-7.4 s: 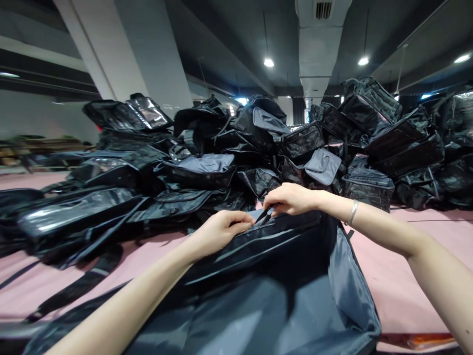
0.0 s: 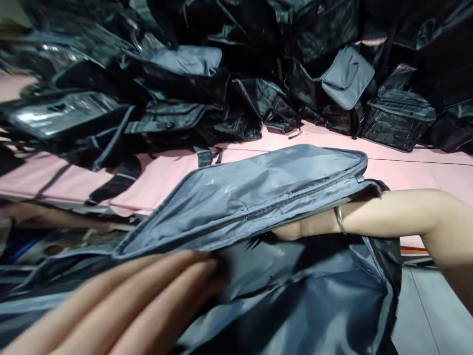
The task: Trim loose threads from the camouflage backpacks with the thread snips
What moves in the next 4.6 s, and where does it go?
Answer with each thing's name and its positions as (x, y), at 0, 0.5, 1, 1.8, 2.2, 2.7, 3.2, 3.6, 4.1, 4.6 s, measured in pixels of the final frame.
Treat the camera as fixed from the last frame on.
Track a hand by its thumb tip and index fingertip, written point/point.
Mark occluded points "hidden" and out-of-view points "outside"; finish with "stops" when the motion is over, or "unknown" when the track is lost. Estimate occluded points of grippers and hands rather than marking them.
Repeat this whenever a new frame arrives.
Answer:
camouflage backpack: hidden (266, 218) (299, 190) (295, 193) (296, 192) (293, 193) stops
red-handled thread snips: hidden hidden hidden (346, 231) (348, 236) (343, 221) (342, 223) (339, 222) (338, 220) (339, 217)

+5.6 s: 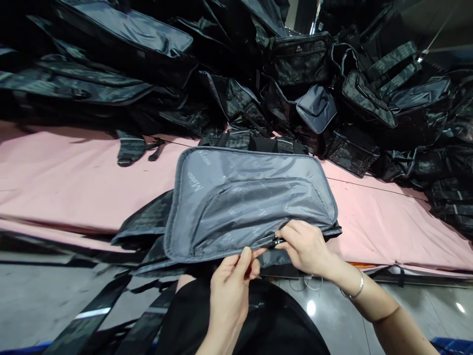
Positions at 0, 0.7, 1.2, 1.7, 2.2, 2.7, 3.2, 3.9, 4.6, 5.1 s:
camouflage backpack: (248, 207) (246, 207) (242, 197) (245, 197) (257, 203) (257, 204) (268, 237) (271, 240) (264, 233) (253, 233)
red-handled thread snips: (275, 242) (273, 245) (347, 252) (337, 240) (336, 240) (338, 232) (348, 245) (347, 238) (347, 233) (239, 351)
right hand: (278, 241)/(280, 243) (276, 248)/(276, 248) (336, 238)/(333, 243) (328, 231)/(334, 242) (329, 232)/(329, 238) (330, 224)/(330, 216) (335, 241)/(333, 237) (336, 235)/(335, 234) (337, 226)/(340, 229) (232, 338)/(221, 328)

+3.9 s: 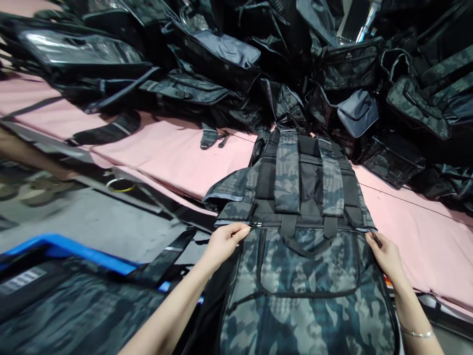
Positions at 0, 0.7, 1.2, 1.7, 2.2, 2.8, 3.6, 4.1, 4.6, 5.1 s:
camouflage backpack: (303, 227) (301, 217) (296, 212) (293, 213) (293, 213) (293, 209) stops
red-handled thread snips: (377, 243) (379, 237) (281, 297) (279, 270) (281, 256) (268, 267) (268, 280) (286, 308) (277, 280) (267, 297)
right hand: (366, 236)/(364, 237) (368, 228)/(370, 232) (276, 287)/(270, 277) (262, 269)/(262, 280) (284, 260)/(279, 249) (272, 270)/(265, 261) (269, 276)/(259, 270) (266, 304)/(273, 313) (278, 291)/(278, 276) (269, 304)/(268, 295)

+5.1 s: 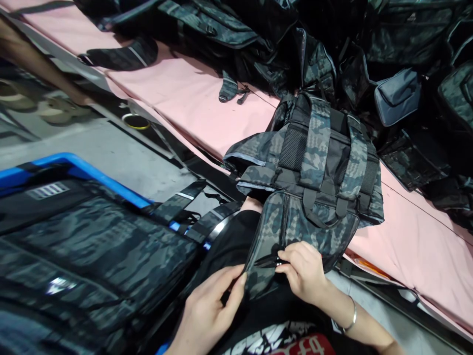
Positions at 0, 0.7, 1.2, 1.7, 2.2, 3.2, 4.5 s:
red-handled thread snips: (276, 261) (273, 261) (275, 259) (286, 255) (255, 277) (283, 251) (286, 239)
left hand: (249, 285)/(248, 272) (252, 281)/(251, 276) (252, 281)/(252, 276) (253, 276)/(257, 273) (252, 278)/(255, 275) (251, 267)/(256, 265) (260, 223)/(258, 223)
right hand: (278, 268)/(277, 260) (275, 269)/(273, 259) (275, 267)/(274, 257) (280, 258)/(277, 254) (268, 263)/(254, 268) (284, 257)/(282, 250) (285, 245)/(286, 238)

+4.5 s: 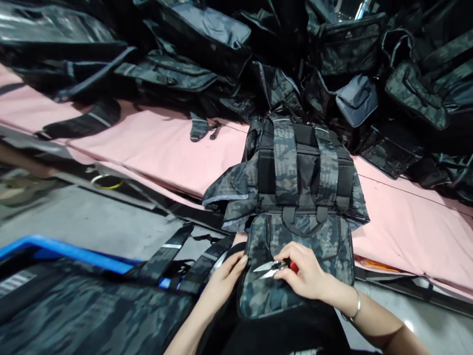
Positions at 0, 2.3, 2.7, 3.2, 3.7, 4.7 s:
camouflage backpack: (296, 202) (295, 179) (303, 180) (305, 183) (277, 173) (280, 178)
red-handled thread snips: (276, 267) (355, 227) (360, 234) (367, 237) (335, 248) (336, 233)
left hand: (250, 256)/(250, 255) (304, 255)/(320, 240) (311, 229)/(322, 214) (293, 204)/(312, 202) (220, 207)/(206, 198) (296, 233)/(297, 237)
right hand: (275, 273)/(276, 266) (352, 225)/(351, 220) (361, 234)/(353, 229) (367, 234)/(363, 240) (325, 239)/(329, 228) (325, 230)/(328, 226)

